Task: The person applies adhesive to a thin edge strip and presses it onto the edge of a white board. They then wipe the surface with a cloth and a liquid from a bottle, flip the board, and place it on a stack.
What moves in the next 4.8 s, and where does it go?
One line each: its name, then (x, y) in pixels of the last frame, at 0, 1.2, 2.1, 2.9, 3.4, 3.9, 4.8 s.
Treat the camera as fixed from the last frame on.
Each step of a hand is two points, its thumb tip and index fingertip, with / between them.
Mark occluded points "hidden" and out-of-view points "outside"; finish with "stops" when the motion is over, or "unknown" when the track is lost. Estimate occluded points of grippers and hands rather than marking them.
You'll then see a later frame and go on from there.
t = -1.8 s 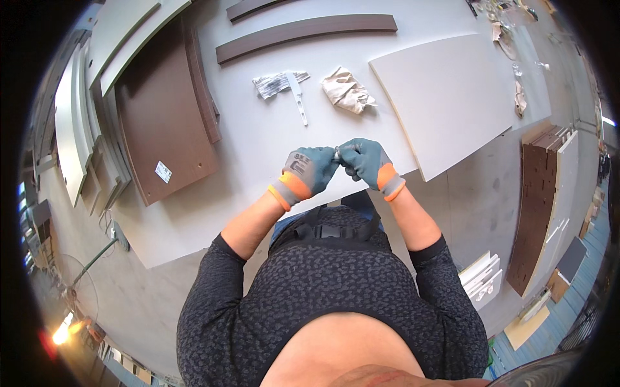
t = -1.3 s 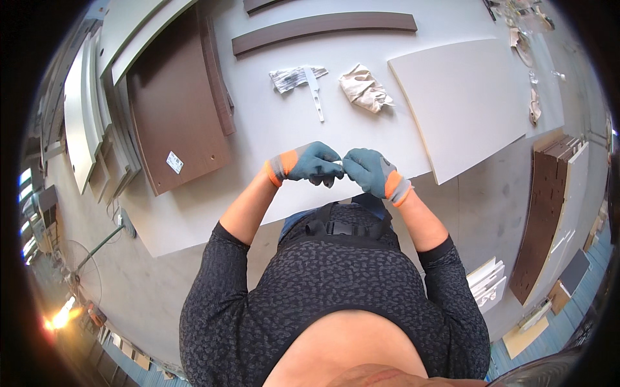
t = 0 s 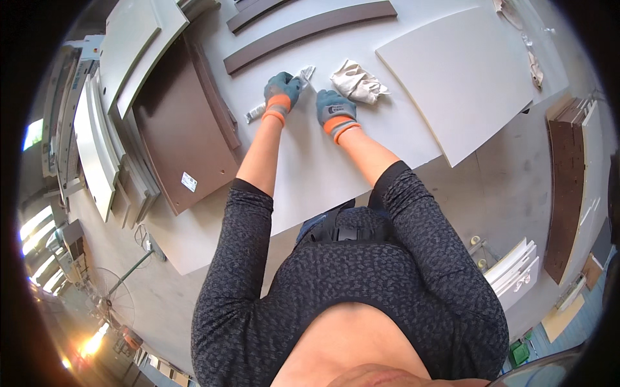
small grey-stained rag: (302, 76) (375, 147) (477, 203) (466, 178) (457, 174) (467, 162) (476, 163)
white plastic knife: (314, 87) hidden (381, 91) stops
left hand: (296, 83)/(290, 84) (348, 142)/(348, 133) (453, 188)/(456, 182) (439, 172)/(441, 169) (428, 164)/(428, 159) (432, 166)/(435, 161) (434, 167)/(442, 164)
right hand: (316, 107)/(322, 101) (395, 111)/(389, 99) (459, 184)/(456, 172) (433, 179)/(431, 175) (422, 185)/(418, 184) (416, 193)/(412, 192) (417, 194)/(413, 195)

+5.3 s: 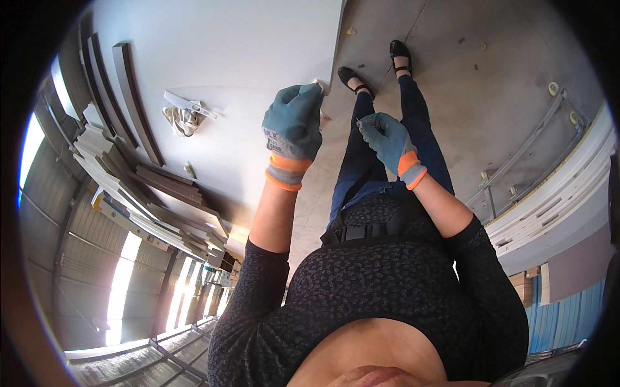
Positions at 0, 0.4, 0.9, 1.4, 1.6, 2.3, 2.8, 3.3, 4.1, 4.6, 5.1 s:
small grey-stained rag: (319, 92) (322, 97) (319, 115) (322, 107) (322, 114) (323, 108) (323, 111) (327, 108) (343, 135) (341, 133) (368, 119)
left hand: (317, 104)/(321, 89) (317, 108)/(323, 94) (310, 112)/(316, 98) (317, 119)/(322, 105) (312, 112)/(317, 99) (316, 113)/(323, 101) (312, 113)/(318, 97) (319, 104)/(322, 92) (332, 131)/(342, 116) (330, 123)/(335, 109) (342, 102)/(355, 100)
right hand: (362, 125)/(361, 128) (361, 126)/(360, 128) (363, 125)/(362, 126) (366, 125)/(365, 126) (367, 124)/(366, 125) (369, 125)/(369, 126) (370, 122)/(370, 124) (369, 123)/(369, 125) (369, 123)/(368, 123) (370, 124)/(369, 125) (377, 129)/(377, 122)

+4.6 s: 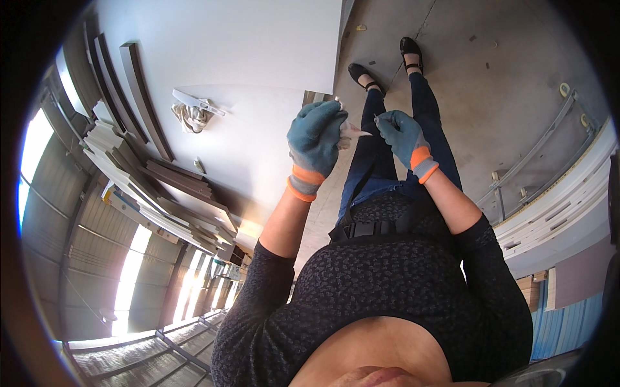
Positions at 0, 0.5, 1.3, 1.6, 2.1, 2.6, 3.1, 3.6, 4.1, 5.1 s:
small grey-stained rag: (347, 132) (375, 118) (359, 120) (349, 136) (349, 158) (332, 103) (330, 120) (312, 131) (297, 168) (284, 189)
left hand: (336, 121)/(341, 107) (348, 100)/(361, 99) (324, 108)/(344, 100) (322, 125)/(334, 118) (334, 127)/(335, 119) (334, 91)/(339, 78) (332, 118)/(336, 106) (299, 110)/(298, 99) (281, 131)/(282, 123) (264, 160)/(274, 152)
right hand: (378, 122)/(378, 123) (385, 127)/(386, 120) (384, 124)/(384, 124) (384, 121)/(384, 122) (378, 117)/(379, 115) (371, 129)/(372, 129) (377, 125)/(378, 126) (363, 120)/(362, 101) (329, 174)/(314, 158) (297, 183)/(298, 145)

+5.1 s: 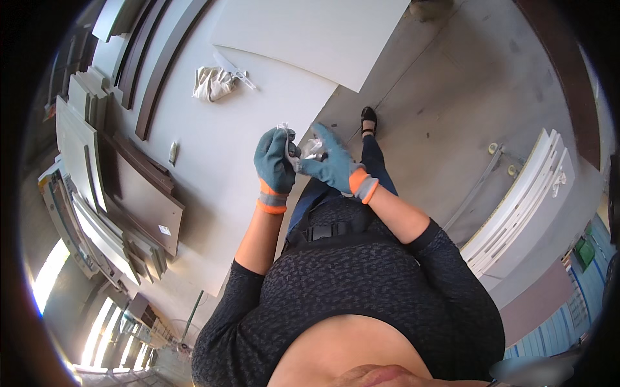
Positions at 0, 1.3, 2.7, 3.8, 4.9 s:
small grey-stained rag: (305, 148) (219, 183) (205, 188) stops
white plastic knife: (235, 72) (233, 78) (224, 150) stops
cream cloth: (213, 83) (213, 83) (198, 78) hidden hidden
left hand: (279, 133)/(287, 131) (201, 189)/(205, 187) (207, 81)/(203, 85) outside outside
right hand: (301, 163)/(307, 133) (248, 82)/(252, 69) (327, 76)/(320, 73) unknown

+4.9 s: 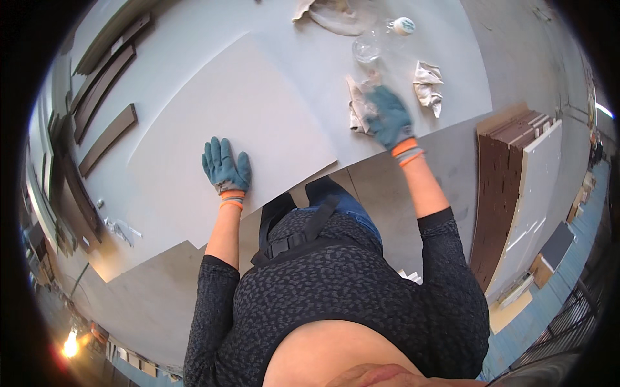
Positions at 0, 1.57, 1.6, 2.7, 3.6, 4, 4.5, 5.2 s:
cream cloth: (428, 87) (285, 64) (273, 50) (454, 88) (440, 111) (435, 135) (422, 126) (366, 109)
dirty beige rag: (360, 104) (298, 40) (282, 28) hidden (412, 83) stops
clear plastic bottle with white cap: (380, 40) (380, 40) (380, 40) (380, 40) (380, 40) (380, 40) (399, 33) (338, 180)
left hand: (244, 154)/(226, 138) (241, 155)/(224, 141) (240, 155)/(223, 141) (240, 154)/(224, 139) (384, 126)/(367, 78) (409, 112)/(381, 67) (418, 55)/(385, 20) (354, 147)/(364, 156)
right hand: (372, 110)/(374, 93) (312, 61)/(303, 48) (292, 46)/(283, 36) (474, 91)/(471, 74) (456, 115)/(447, 99) (447, 140)/(444, 126) (437, 125)/(432, 112) (388, 110)/(374, 94)

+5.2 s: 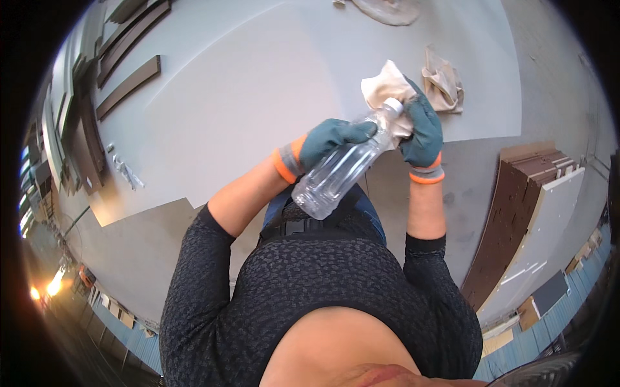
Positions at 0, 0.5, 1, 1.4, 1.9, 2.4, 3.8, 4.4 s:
cream cloth: (387, 95) (380, 107) (375, 110) (417, 94) (437, 105) (404, 123) (198, 184) (156, 104)
clear plastic bottle with white cap: (344, 163) (335, 168) (334, 170) (360, 130) (410, 54) (385, 58) stops
left hand: (367, 130)/(376, 143) (352, 133)/(367, 143) (360, 141)/(363, 154) (390, 124)/(371, 95) (413, 73)/(397, 37) (374, 90)/(351, 52) (223, 222)/(225, 220) (229, 223)/(230, 220)
right hand: (410, 100)/(399, 82) (393, 117)/(391, 98) (393, 116)/(386, 99) (441, 104)/(432, 87) (462, 111)/(450, 95) (424, 120)/(409, 109) (213, 194)/(198, 195) (166, 115)/(157, 111)

